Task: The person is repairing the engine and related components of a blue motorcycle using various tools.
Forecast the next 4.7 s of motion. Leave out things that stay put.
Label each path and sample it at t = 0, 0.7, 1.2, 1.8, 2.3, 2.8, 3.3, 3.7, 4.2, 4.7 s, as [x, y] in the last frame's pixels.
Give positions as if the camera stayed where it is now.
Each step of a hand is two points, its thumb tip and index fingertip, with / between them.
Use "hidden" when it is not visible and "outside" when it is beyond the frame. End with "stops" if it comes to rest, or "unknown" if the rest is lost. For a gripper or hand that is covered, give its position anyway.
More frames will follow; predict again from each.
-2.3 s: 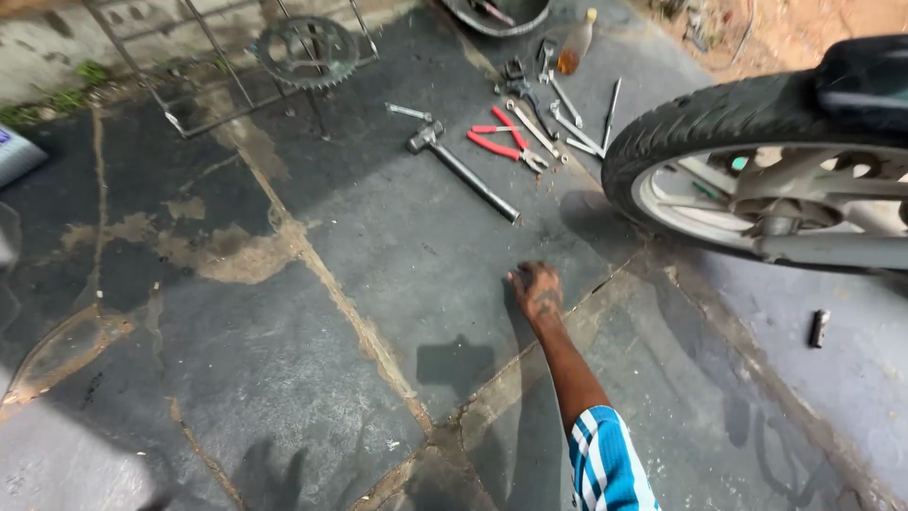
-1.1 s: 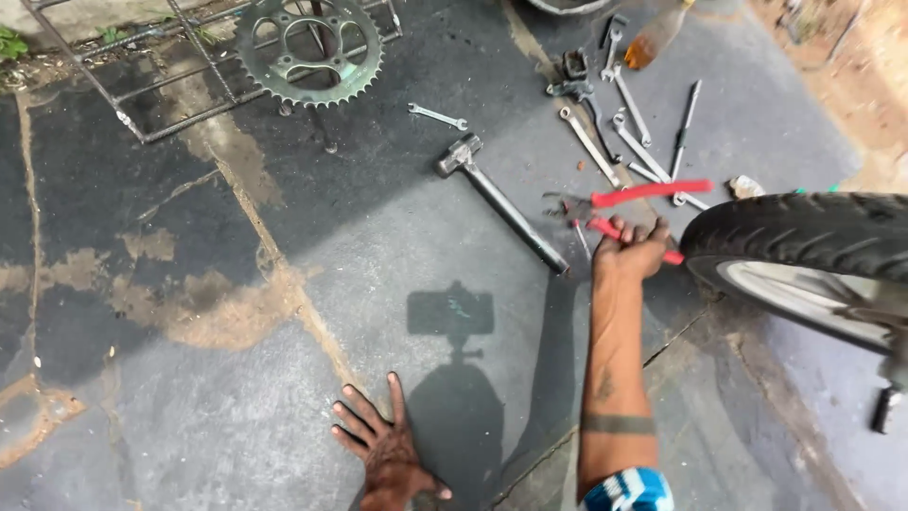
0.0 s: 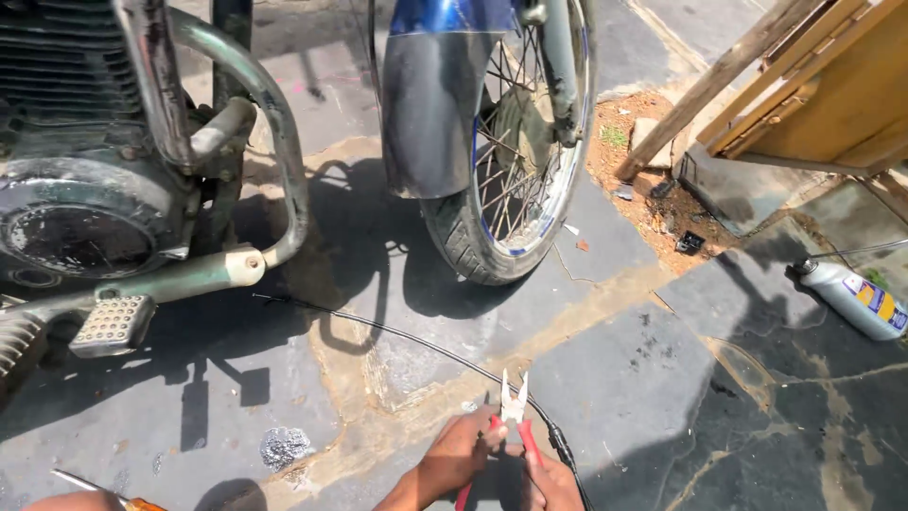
red-handled pliers: [511, 430] [516, 309] [411, 283] [195, 228] [13, 136] outside outside outside outside outside
left hand: [503, 431]/[506, 414] [124, 298]/[29, 300] [104, 301]/[50, 291] outside outside outside outside outside outside unknown
right hand: [555, 479]/[550, 466] [515, 330]/[506, 334] unknown

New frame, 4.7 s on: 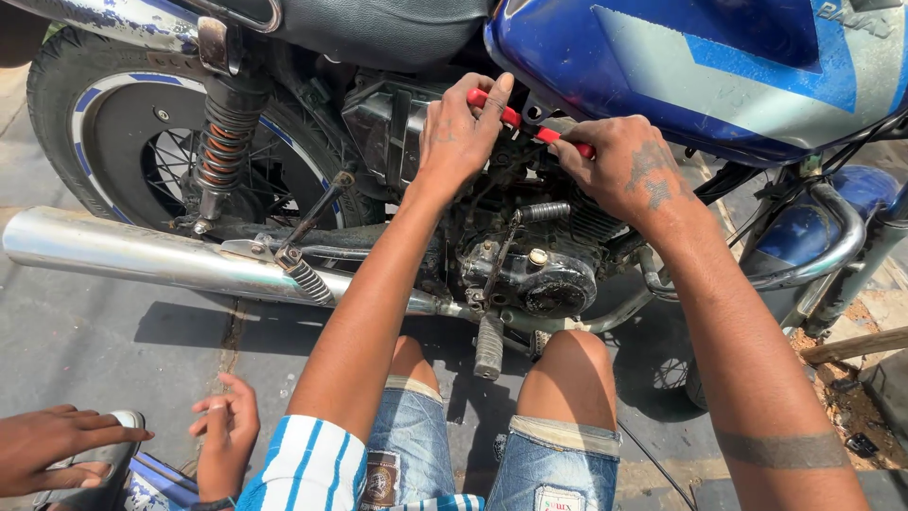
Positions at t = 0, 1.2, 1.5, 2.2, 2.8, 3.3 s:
red-handled pliers: [528, 128] [533, 148] [529, 136] [526, 136] [531, 157] [560, 158]
left hand: [510, 80]/[496, 89] [509, 46]/[499, 116] [485, 72]/[479, 134] [430, 116]/[532, 160] [477, 139]/[515, 154] [548, 149]/[579, 171]
right hand: [558, 149]/[565, 141] [576, 124]/[568, 187] [542, 150]/[554, 195] [519, 161]/[530, 194] [440, 132]/[487, 130] [534, 146]/[544, 164]

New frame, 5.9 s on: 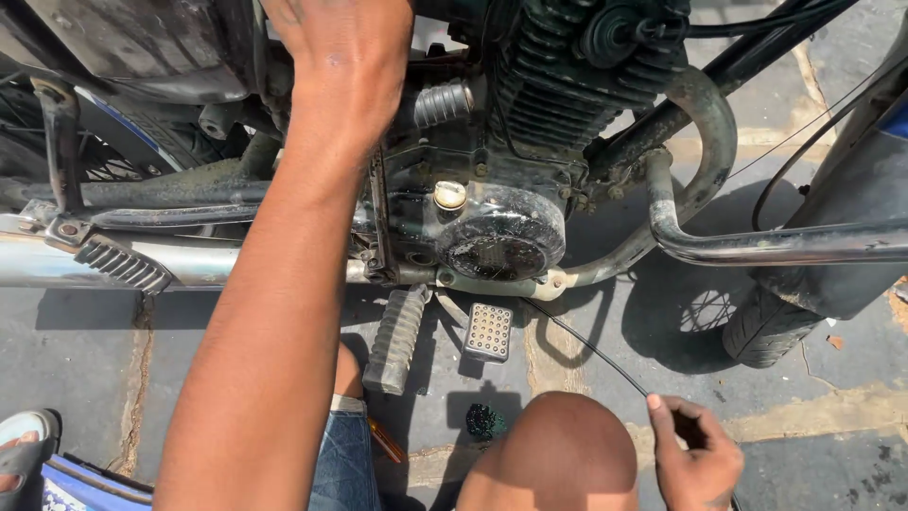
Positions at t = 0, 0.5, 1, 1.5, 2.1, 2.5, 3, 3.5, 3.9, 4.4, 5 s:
left hand: outside/[370, 17] outside outside outside outside [308, 109]/[269, 92] [318, 73]/[360, 75] [327, 52]/[368, 6] [366, 63]/[416, 18] [395, 54]/[393, 16] [340, 1]/outside
right hand: [656, 403]/[664, 399] outside/[848, 173] [820, 153]/[798, 168] [600, 171]/[628, 177] outside outside outside outside outside outside outside

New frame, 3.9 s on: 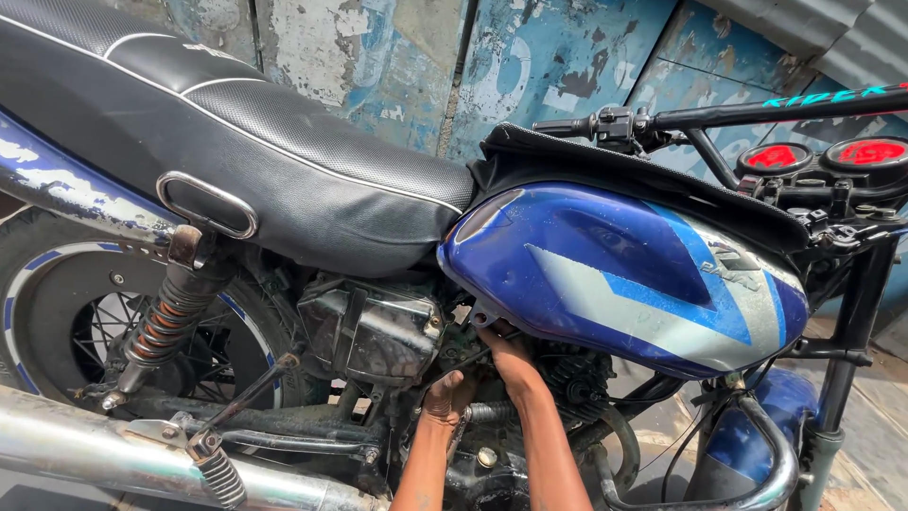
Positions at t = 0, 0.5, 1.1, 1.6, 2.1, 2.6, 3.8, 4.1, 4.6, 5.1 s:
left hand: [457, 373]/[480, 353] [480, 374]/[476, 354] [491, 366]/[490, 338] [509, 356]/[481, 319] [499, 344]/[474, 305] [480, 344]/[469, 320] [484, 341]/[467, 309] [482, 342]/[465, 310] [491, 346]/[477, 317] [501, 369]/[480, 327]
right hand: [477, 325]/[475, 317] [479, 324]/[483, 321] [485, 327]/[489, 319] [510, 328]/[502, 314] [526, 329]/[507, 313] [485, 313]/[500, 301] [497, 311]/[496, 304] [500, 310]/[491, 307] [511, 316]/[516, 303] [535, 354]/[533, 330]

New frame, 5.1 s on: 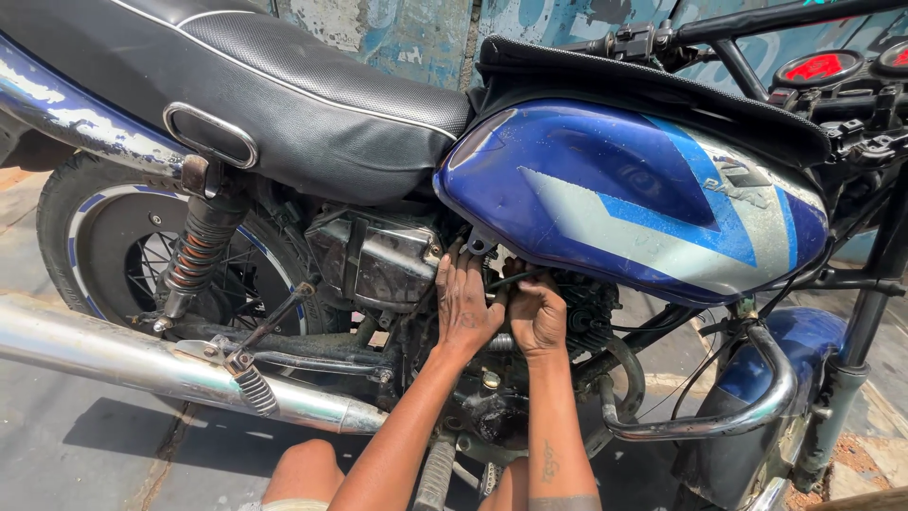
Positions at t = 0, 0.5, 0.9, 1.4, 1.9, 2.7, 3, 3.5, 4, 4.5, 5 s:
carburetor throttle slide with spring: hidden hidden hidden [573, 380] [573, 386] [530, 359] [546, 360] [532, 358] [535, 358] [533, 365] [527, 366]
round metal carburetor cap: hidden hidden [488, 296] [526, 332] [563, 367] [531, 336] [533, 339] [527, 333] [526, 335] stops
black throttle cable with metal tip: hidden hidden [513, 284] [553, 309] [557, 310] [533, 304] stops
left hand: [495, 295]/[474, 255] [500, 309]/[496, 257] [474, 329]/[477, 298] [589, 354]/[571, 361] [578, 343]/[552, 364] [550, 405]/[535, 318] [549, 401]/[542, 329] [524, 343]/[536, 326] [518, 339]/[532, 327] [527, 351]/[533, 327] [527, 362]/[531, 326]
right hand: [528, 280]/[527, 258] [499, 278]/[503, 262] [494, 299]/[500, 290] [569, 376]/[577, 364] [567, 384]/[570, 368] [517, 367]/[537, 350] [537, 359]/[548, 343] [524, 355]/[535, 337] [524, 358]/[537, 344] [528, 355]/[537, 335] [519, 352]/[532, 337]

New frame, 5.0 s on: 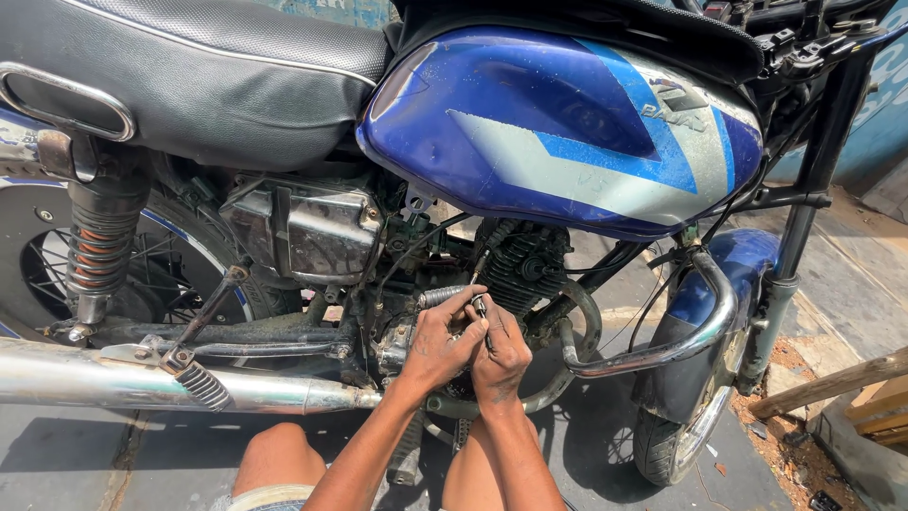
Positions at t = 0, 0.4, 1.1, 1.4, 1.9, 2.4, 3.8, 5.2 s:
carburetor throttle slide with spring: [485, 326] [479, 330] [490, 339] [522, 354] [501, 352] [539, 332] outside hidden
round metal carburetor cap: [477, 301] [473, 303] [482, 306] [515, 319] [487, 319] [476, 309] hidden hidden
black throttle cable with metal tip: [480, 263] [478, 265] [487, 268] [509, 277] [483, 271] [481, 271] hidden hidden
left hand: [483, 323]/[483, 285] [475, 319]/[480, 291] [482, 317]/[489, 292] [517, 339]/[520, 307] [500, 315]/[503, 302] [487, 319]/[484, 297] [546, 457]/[544, 432] [462, 236]/[467, 226]
right hand: [476, 313]/[487, 296] [470, 319]/[481, 296] [483, 332]/[490, 312] [513, 352]/[527, 337] [498, 359]/[510, 341] [540, 347]/[533, 339] outside [629, 305]/[633, 310]

